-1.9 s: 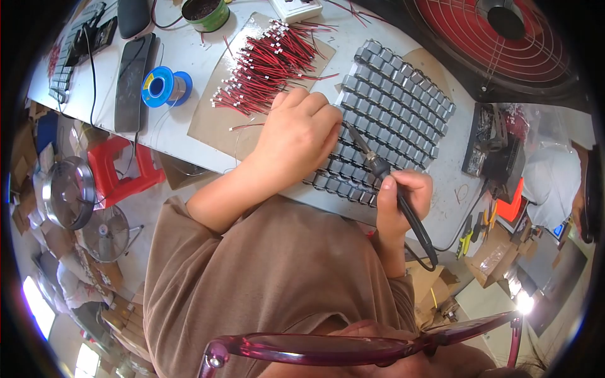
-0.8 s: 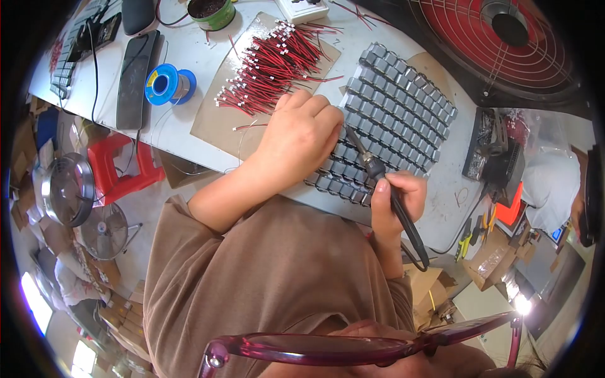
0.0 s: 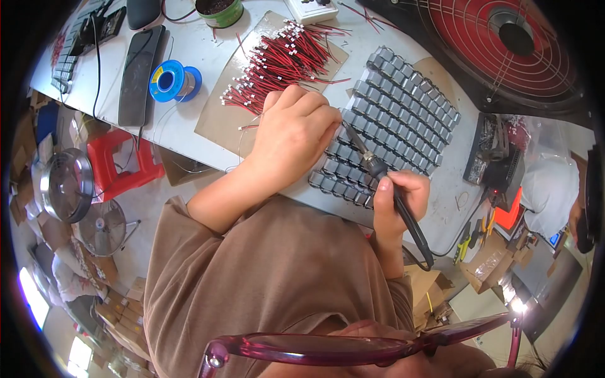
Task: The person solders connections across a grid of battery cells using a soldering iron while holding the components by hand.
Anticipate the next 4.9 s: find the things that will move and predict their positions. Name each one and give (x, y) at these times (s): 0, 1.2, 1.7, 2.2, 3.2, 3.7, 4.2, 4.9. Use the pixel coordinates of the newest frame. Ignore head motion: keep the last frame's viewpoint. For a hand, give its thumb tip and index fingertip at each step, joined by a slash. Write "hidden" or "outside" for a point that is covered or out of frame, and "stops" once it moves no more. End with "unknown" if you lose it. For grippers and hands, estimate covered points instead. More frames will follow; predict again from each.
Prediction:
black soldering iron: (381, 171) (422, 205) (373, 198) (372, 193) (374, 199) (387, 212) (431, 165) (400, 156)
thin solder wire: (343, 122) (340, 122) (339, 144) (339, 141) (338, 137) (341, 142) (344, 119) (361, 107)
left hand: (332, 124)/(338, 119) (325, 125)/(331, 122) (327, 146)/(331, 142) (329, 141)/(332, 139) (324, 136)/(330, 132) (325, 144)/(330, 140) (327, 121)/(333, 116) (346, 109)/(350, 106)
right hand: (382, 181)/(398, 176) (428, 216)/(432, 214) (378, 205)/(391, 204) (376, 202)/(390, 199) (378, 209)/(392, 206) (391, 223)/(407, 219) (443, 174)/(443, 168) (403, 164)/(417, 163)

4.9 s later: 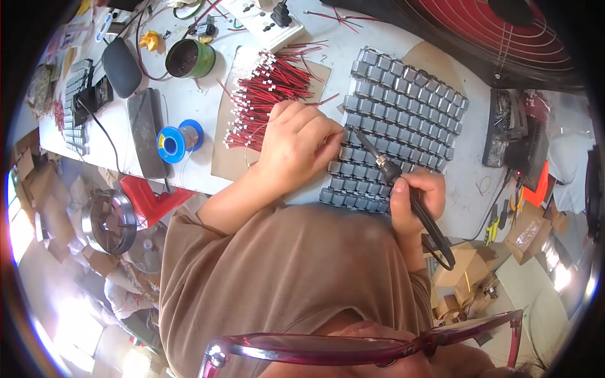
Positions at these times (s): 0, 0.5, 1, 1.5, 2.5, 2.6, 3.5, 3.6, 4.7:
black soldering iron: (393, 175) (389, 170) (399, 177) (397, 177) (412, 179) (414, 182) (412, 181) (419, 183) (423, 189)
thin solder wire: (347, 131) (352, 133) (357, 134) (358, 131) (361, 126) (366, 131) (377, 134) (377, 133) (391, 137)
right hand: (397, 183)/(412, 178) (393, 178)/(407, 176) (401, 187)/(416, 182) (399, 184)/(414, 182) (412, 187)/(426, 184) (416, 189)/(429, 186) (415, 187)/(427, 185) (420, 189)/(432, 186) (427, 196)/(438, 192)

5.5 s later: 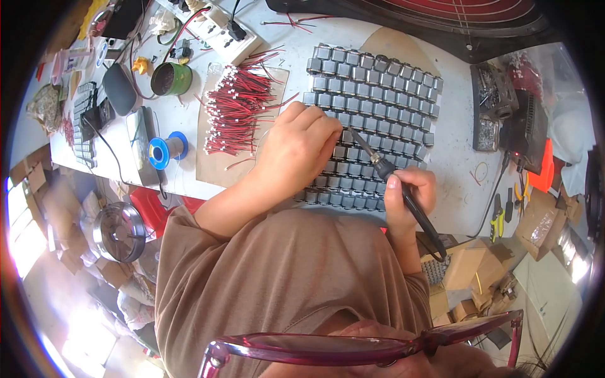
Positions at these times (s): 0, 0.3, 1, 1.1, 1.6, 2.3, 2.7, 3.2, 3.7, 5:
black soldering iron: (387, 171) (393, 174) (391, 173) (399, 175) (399, 175) (405, 178) (403, 176) (414, 180) hidden (415, 180)
thin solder wire: (345, 128) (347, 125) (351, 126) (352, 122) (363, 128) (369, 129) (368, 127) (380, 132) hidden hidden
left hand: (333, 133)/(337, 129) (334, 132)/(340, 126) (339, 132)/(344, 128) (340, 131)/(344, 126) (352, 134)/(357, 128) (358, 135)/(365, 127) (357, 133)/(365, 126) (364, 136)/(371, 131) unknown
right hand: (390, 179)/(404, 175) (397, 183)/(411, 177) (395, 180)/(409, 176) (401, 183)/(415, 178) (404, 184)/(417, 178) (409, 186)/(421, 181) (408, 185)/(420, 181) (418, 189)/(431, 184) unknown

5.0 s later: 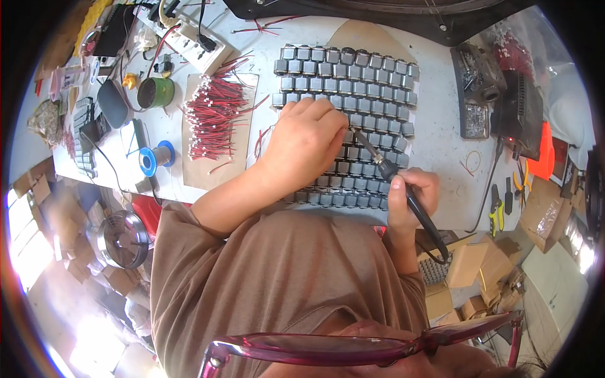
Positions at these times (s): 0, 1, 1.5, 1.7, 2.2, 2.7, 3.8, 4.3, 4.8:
black soldering iron: (389, 172) (398, 173) (405, 175) (403, 174) (403, 174) (407, 163) (422, 179) (417, 175) (416, 174)
thin solder wire: hidden (363, 125) (369, 126) (369, 127) (370, 128) (383, 180) (354, 146) (359, 137) (359, 138)
right hand: (395, 180)/(408, 175) (402, 181)/(416, 176) (410, 183)/(423, 180) (407, 182)/(421, 178) (407, 182)/(420, 178) (380, 193)/(393, 175) (431, 191)/(440, 185) (427, 186)/(435, 182) (426, 187)/(434, 183)

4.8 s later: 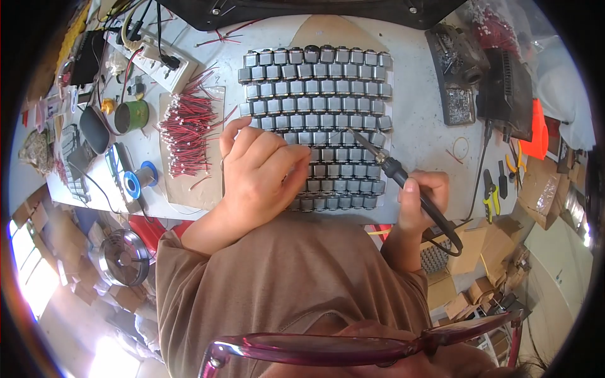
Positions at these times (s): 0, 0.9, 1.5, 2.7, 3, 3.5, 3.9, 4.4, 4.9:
black soldering iron: (395, 171) (401, 173) (407, 176) (410, 175) (409, 175) (418, 177) (422, 177) stops
thin solder wire: (327, 141) (334, 141) (342, 141) (354, 139) (354, 138) (366, 141) (367, 139) (375, 139) (377, 138)
left hand: (300, 158)/(305, 153) (307, 155)/(311, 152) (315, 151)/(320, 149) (328, 151)/(336, 148) (328, 150)/(336, 148) (339, 149)/(348, 148) (338, 147)/(348, 146) (349, 148)/(359, 147) (352, 146)/(361, 144)
right hand: (407, 184)/(416, 178) (411, 185)/(422, 180) (416, 188)/(426, 183) (421, 188)/(430, 183) (420, 188)/(429, 183) (429, 188)/(437, 184) (431, 188)/(439, 185) stops

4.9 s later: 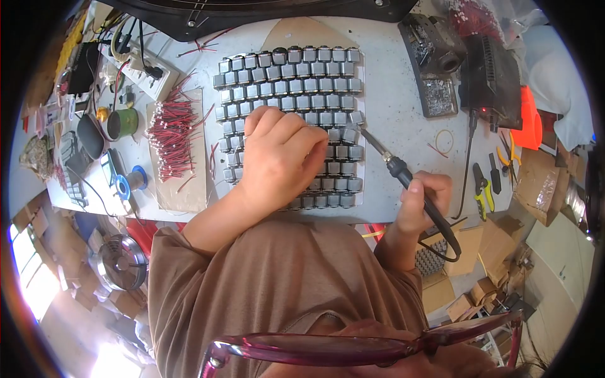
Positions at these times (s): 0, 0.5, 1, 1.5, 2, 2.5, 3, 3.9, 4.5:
black soldering iron: (401, 170) (410, 169) (408, 168) (415, 171) (428, 170) (423, 170) (415, 155) (399, 153) (396, 154)
thin solder wire: (341, 131) (351, 130) (353, 129) (330, 137) (322, 132) (313, 126) (301, 118) (345, 109) (339, 109)
left hand: (317, 141)/(324, 138) (326, 141)/(334, 138) (329, 139)/(337, 136) (303, 152)/(308, 145) (99, 260)/(100, 235) (74, 281)/(69, 272) (266, 126)/(275, 126) (322, 119)/(330, 116) (315, 118)/(323, 115)
right hand: (412, 182)/(420, 178) (424, 179)/(431, 176) (421, 178)/(428, 175) (428, 182)/(433, 179) (445, 178)/(444, 176) (447, 189)/(443, 179) (429, 167)/(439, 164) (409, 163)/(422, 160) (407, 164)/(419, 161)

